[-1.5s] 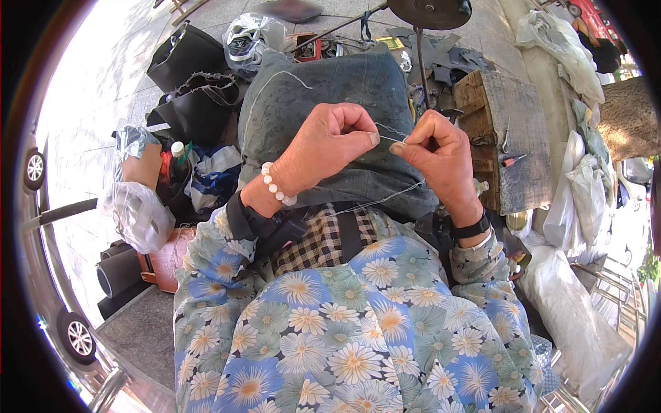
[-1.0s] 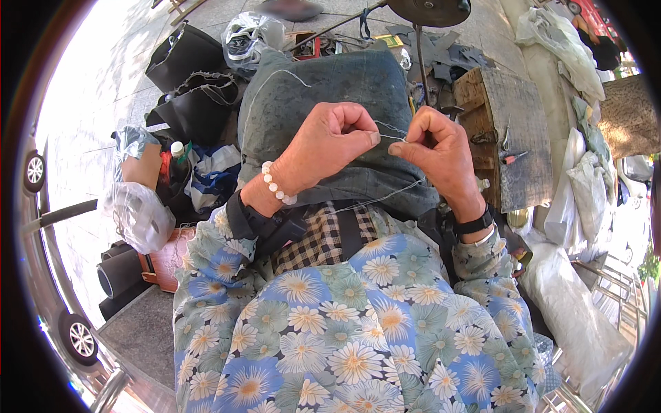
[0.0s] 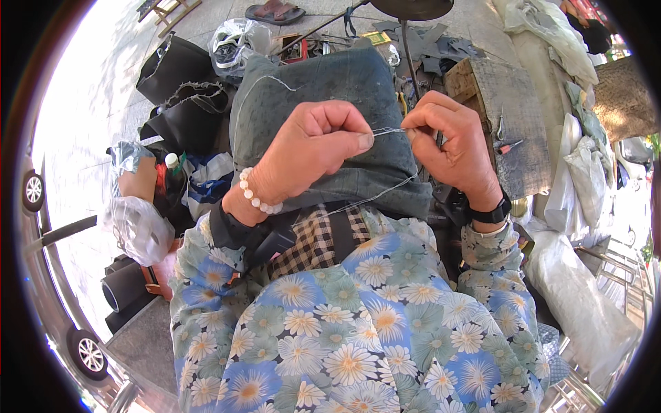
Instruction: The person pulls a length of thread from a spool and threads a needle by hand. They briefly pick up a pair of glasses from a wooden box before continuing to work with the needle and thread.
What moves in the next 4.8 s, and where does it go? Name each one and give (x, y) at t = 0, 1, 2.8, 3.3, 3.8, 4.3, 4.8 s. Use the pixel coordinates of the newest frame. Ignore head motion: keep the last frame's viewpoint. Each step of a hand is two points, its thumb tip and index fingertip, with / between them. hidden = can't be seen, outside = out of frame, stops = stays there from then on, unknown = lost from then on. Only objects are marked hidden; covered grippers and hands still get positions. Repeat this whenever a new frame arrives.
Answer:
white thread with needle: (388, 131) (382, 142) (300, 125) (364, 74) (444, 114) (446, 104) (392, 96)
left hand: (366, 141)/(365, 144) (162, 202)/(169, 198) (217, 151)/(222, 151) (205, 89)/(212, 85) (162, 126)/(163, 129) (164, 129)/(167, 121) (133, 117)/(143, 106)
right hand: (419, 129)/(416, 125) (579, 150)/(579, 141) (421, 120)/(406, 137) (591, 167)/(571, 165) (608, 192)/(600, 194) (587, 162)/(581, 157) (541, 146)/(534, 148)

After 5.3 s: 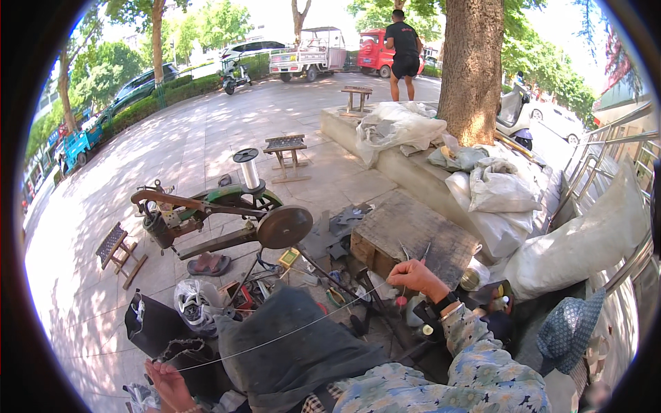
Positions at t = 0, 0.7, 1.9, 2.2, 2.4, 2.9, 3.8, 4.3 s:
white thread with needle: (287, 333) (275, 367) (291, 350) (286, 355) (285, 354) (286, 357) (303, 343) (298, 347)
black-framed glasses: hidden hidden hidden hidden hidden (346, 393) (449, 248) (432, 255)
left hand: (146, 365)/(147, 359) (266, 353)/(274, 345) (247, 344)/(250, 343) (242, 348)/(246, 348) (242, 348)/(246, 347) (243, 350)/(247, 350) (232, 349)/(237, 349) (243, 347)/(248, 347)
right hand: (389, 280)/(390, 281) (278, 353)/(260, 339) (495, 389)/(516, 341) (522, 398)/(535, 372) (514, 394)/(523, 366) (440, 366)/(433, 329) (447, 265)/(449, 265) (429, 266)/(435, 259)

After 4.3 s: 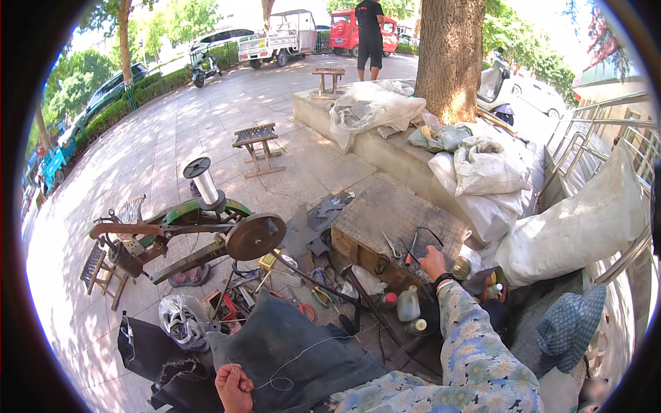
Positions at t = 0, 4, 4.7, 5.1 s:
white thread with needle: (289, 362) (278, 374) (275, 377) (263, 382)
left hand: (233, 369)/(238, 368) (217, 344)/(220, 344) (216, 347)/(216, 345) (236, 362)/(235, 361)
right hand: (419, 258)/(426, 250) (251, 316)/(252, 314) (249, 318)/(251, 315) (243, 329)/(234, 312)

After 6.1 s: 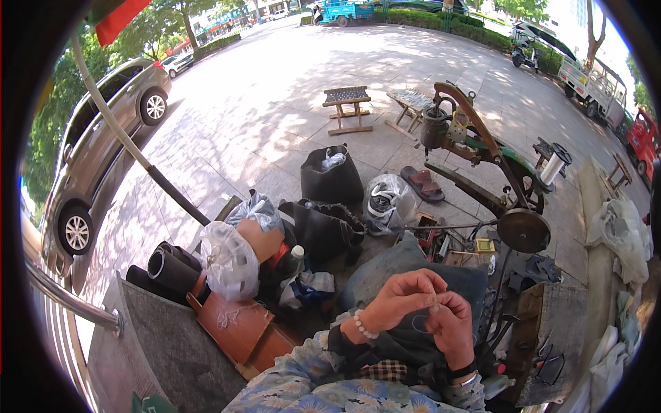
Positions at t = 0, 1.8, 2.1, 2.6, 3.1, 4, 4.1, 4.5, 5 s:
white thread with needle: (427, 311) (412, 302) (443, 304) (454, 309) (446, 313) (448, 322) (448, 323) (447, 327) (430, 307)
left hand: (430, 298)/(430, 298) (297, 229)/(308, 218) (302, 238)/(302, 233) (297, 218)/(299, 221) (292, 225)/(298, 221) (288, 218)/(292, 227) (291, 217)/(295, 227) (318, 225)/(323, 234) (412, 309)/(418, 317)
right hand: (434, 304)/(433, 304) (483, 327)/(485, 323) (531, 326)/(532, 323) (545, 328)/(547, 326) (545, 338)/(546, 339) (532, 347)/(535, 340) (532, 349)/(534, 341) (515, 328)/(518, 323) (436, 318)/(444, 314)

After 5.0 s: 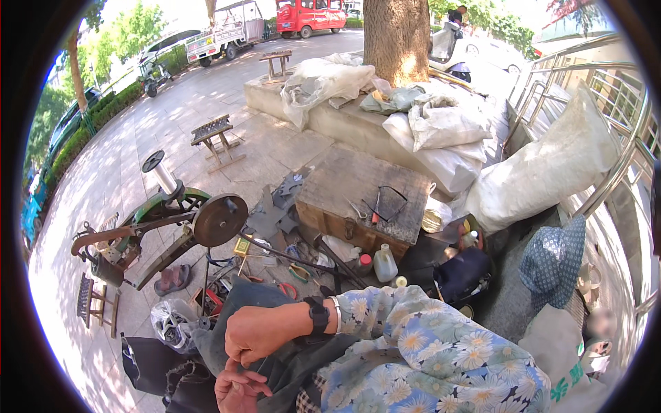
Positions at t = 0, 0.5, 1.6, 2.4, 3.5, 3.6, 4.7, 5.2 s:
white thread with needle: (239, 369) (245, 377) (245, 382) (246, 382) (250, 366) (251, 364) (260, 336) (261, 339)
left hand: (236, 385)/(246, 381) (209, 395)/(218, 396) unknown
right hand: (252, 364)/(251, 355) (250, 364)/(237, 353) (279, 274)/(279, 284) (305, 302)/(294, 299) (274, 310)/(273, 309) (272, 314)/(270, 312) (268, 321)/(255, 316) (271, 331)/(249, 331)

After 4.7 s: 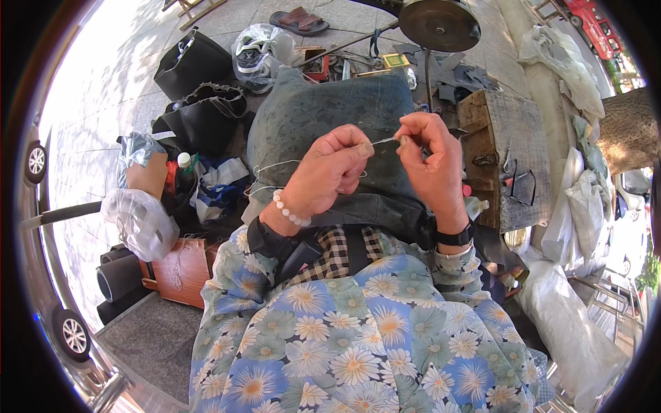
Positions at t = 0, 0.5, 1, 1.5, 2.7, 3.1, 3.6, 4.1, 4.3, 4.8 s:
white thread with needle: (380, 142) (378, 145) (380, 157) (375, 152) (373, 148) (361, 167) (368, 160) (373, 154) (374, 154) (369, 158)
left hand: (366, 146)/(368, 151) (364, 148)/(367, 153) (371, 158)/(372, 164) (364, 157)/(364, 159) (358, 149)/(360, 152) (345, 162)/(346, 163) (349, 152)/(351, 152) (356, 149)/(356, 151) (363, 160)/(363, 162) (362, 165)/(366, 167)
right hand: (405, 141)/(404, 122) (395, 150)/(383, 126) (396, 156)/(388, 126) (427, 133)/(426, 114) (384, 167)/(378, 153) (374, 181)/(369, 181) (385, 180)/(381, 183) (399, 166)/(391, 171) (399, 148)/(390, 154) (380, 157)/(376, 149)

